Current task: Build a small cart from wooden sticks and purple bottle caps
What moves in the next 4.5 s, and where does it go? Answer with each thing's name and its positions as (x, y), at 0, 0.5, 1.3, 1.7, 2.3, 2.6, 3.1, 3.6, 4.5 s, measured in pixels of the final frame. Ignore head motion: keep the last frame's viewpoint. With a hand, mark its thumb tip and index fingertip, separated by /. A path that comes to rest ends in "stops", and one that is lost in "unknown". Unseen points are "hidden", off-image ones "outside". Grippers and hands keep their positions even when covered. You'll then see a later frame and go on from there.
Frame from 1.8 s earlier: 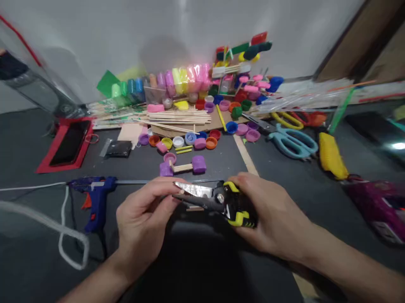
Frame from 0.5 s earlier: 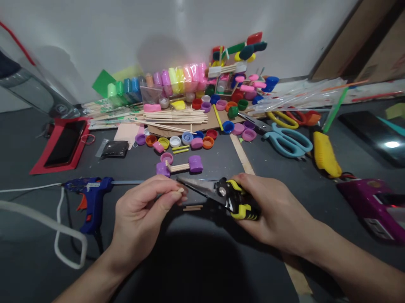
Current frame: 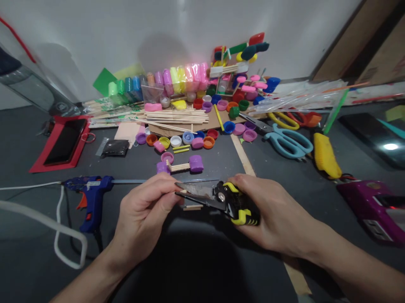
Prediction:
black and yellow shears: (222, 199) (226, 195) (222, 200) (235, 176) (231, 176) (229, 176) (224, 198) stops
short wooden stick: (183, 191) (178, 188) (180, 191) (186, 212) (196, 244) stops
short wooden stick: (194, 205) (194, 205) (194, 205) (199, 206) (200, 203) (201, 202) (188, 192) stops
left hand: (178, 189)/(186, 201) (177, 187)/(184, 193) (182, 190)/(180, 197) (191, 197)/(196, 204) (198, 200)/(196, 202) (196, 199)/(197, 204) (189, 197)/(180, 190) (187, 195)/(185, 193) (187, 194)/(183, 192)
right hand: (235, 210)/(230, 200) (235, 206)/(230, 196) (236, 209)/(233, 203) (235, 195)/(237, 185) (232, 193)/(233, 180) (231, 196)/(234, 182) (235, 208)/(232, 197) (237, 211)/(233, 201) (236, 210)/(234, 200)

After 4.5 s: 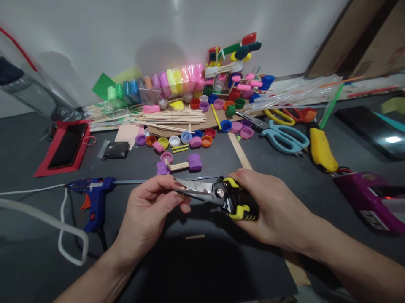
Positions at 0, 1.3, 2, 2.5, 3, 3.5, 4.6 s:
black and yellow shears: (221, 194) (219, 195) (220, 192) (219, 196) (220, 195) (221, 193) (229, 177)
short wooden stick: (184, 191) (178, 190) (167, 178) (174, 184) (171, 193) (178, 194) hidden
left hand: (185, 190)/(181, 189) (185, 191)/(175, 188) (183, 180)/(179, 186) (188, 184)/(180, 194) (188, 190)/(189, 195) (190, 193)/(191, 197) (195, 189)/(191, 198)
right hand: (233, 205)/(231, 195) (234, 205)/(230, 199) (233, 203)/(228, 193) (234, 203)/(226, 189) (233, 205)/(228, 192) (236, 202)/(232, 194) (236, 194)/(234, 182)

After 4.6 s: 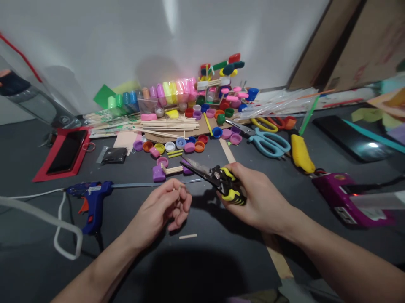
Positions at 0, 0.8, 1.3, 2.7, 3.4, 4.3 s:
black and yellow shears: (218, 178) (218, 171) (218, 169) (203, 202) (203, 207) (200, 205)
short wooden stick: (188, 237) hidden hidden (160, 195) (160, 203) (148, 198)
short wooden stick: hidden hidden hidden (150, 197) (150, 199) (138, 192)
left hand: (186, 188)/(183, 197) (189, 218)/(189, 217) (188, 219)/(192, 214) (161, 196)/(165, 200) (160, 200)/(166, 205) (157, 193)/(150, 200)
right hand: (224, 193)/(222, 183) (230, 186)/(224, 179) (227, 184)/(223, 176) (213, 211)/(207, 198) (214, 216)/(208, 203) (211, 212)/(205, 202)

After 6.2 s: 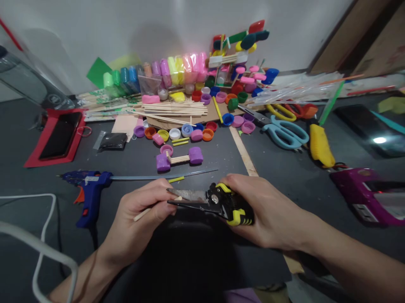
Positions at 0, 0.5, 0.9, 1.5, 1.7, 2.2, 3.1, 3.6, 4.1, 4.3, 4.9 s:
black and yellow shears: (216, 202) (217, 202) (217, 198) (242, 154) (243, 158) (244, 158) (211, 198) (210, 195) (209, 201) (210, 203) (211, 204)
short wooden stick: (143, 214) (143, 215) (143, 214) (164, 206) hidden hidden hidden hidden hidden hidden hidden
short wooden stick: (178, 199) (179, 200) (177, 199) (167, 197) hidden hidden (167, 193) (171, 190) (173, 196) (175, 198) (169, 200)
left hand: (176, 200)/(181, 210) (176, 199)/(182, 211) (175, 198)/(174, 216) (175, 178)/(173, 195) (179, 179)/(181, 198) (178, 185)/(173, 199) (170, 191)/(171, 197) (170, 191)/(172, 191) (175, 195)/(176, 196) (175, 199)/(174, 198) (177, 199)/(171, 201)
right hand: (234, 215)/(224, 202) (235, 214)/(224, 201) (234, 205)/(227, 198) (244, 170)/(256, 162) (248, 171)/(265, 165) (246, 169)/(263, 163) (222, 212)/(215, 192) (222, 211)/(216, 193) (222, 212)/(216, 198) (221, 215)/(216, 199) (226, 213)/(220, 204)

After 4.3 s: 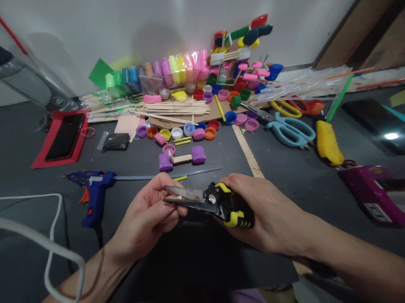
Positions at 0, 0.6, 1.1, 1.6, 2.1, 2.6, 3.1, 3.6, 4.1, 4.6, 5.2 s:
black and yellow shears: (213, 202) (214, 203) (221, 197) (216, 202) (216, 201) (216, 201) (220, 195) (217, 200) (216, 203) stops
short wooden stick: (178, 198) (172, 199) (174, 196) (176, 198) (176, 201) (172, 198) (173, 197) (175, 197) (173, 203) (170, 205) (168, 204)
left hand: (178, 199)/(177, 198) (180, 199)/(175, 201) (178, 193)/(169, 196) (180, 197)/(167, 202) (183, 200)/(166, 204) (180, 199)/(167, 201) (180, 195)/(171, 196) (174, 192)/(170, 199) (172, 196)/(171, 195) (171, 197)/(170, 197) (170, 194)/(166, 194)
right hand: (225, 214)/(220, 199) (230, 213)/(224, 203) (229, 209)/(225, 198) (230, 213)/(226, 203) (230, 208)/(229, 203) (230, 211)/(226, 202) (232, 206)/(227, 197) (232, 208)/(226, 196) (230, 211)/(226, 203) (231, 210)/(227, 203) (231, 212)/(227, 207)

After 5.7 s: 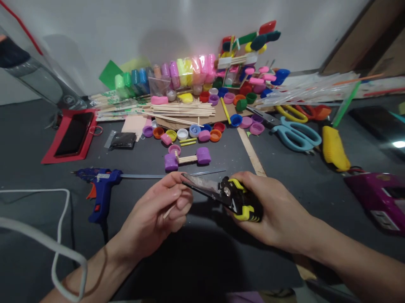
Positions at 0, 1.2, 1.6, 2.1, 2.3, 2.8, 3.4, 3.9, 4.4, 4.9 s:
black and yellow shears: (228, 194) (228, 190) (228, 189) (227, 187) (227, 189) (222, 202) (225, 208) stops
short wooden stick: (168, 212) hidden (177, 214) hidden hidden hidden hidden hidden hidden hidden
short wooden stick: hidden hidden (190, 198) (193, 199) (190, 193) (189, 198) (191, 205) (193, 210) (193, 210) (190, 209)
left hand: (184, 187)/(186, 183) (194, 189)/(203, 189) (194, 205)/(205, 194) (198, 193)/(207, 203) (195, 193)/(200, 205) (191, 201)/(200, 210) (193, 205)/(203, 224) (193, 209)/(205, 230) (195, 210)/(208, 230) (188, 210)/(198, 235)
right hand: (234, 206)/(228, 192) (236, 205)/(231, 189) (236, 203)/(231, 187) (237, 202)/(232, 186) (237, 204)/(232, 189) (241, 215)/(232, 201) (243, 220)/(237, 209) (245, 225)/(242, 215) (246, 223)/(243, 216) (242, 222)/(237, 212)

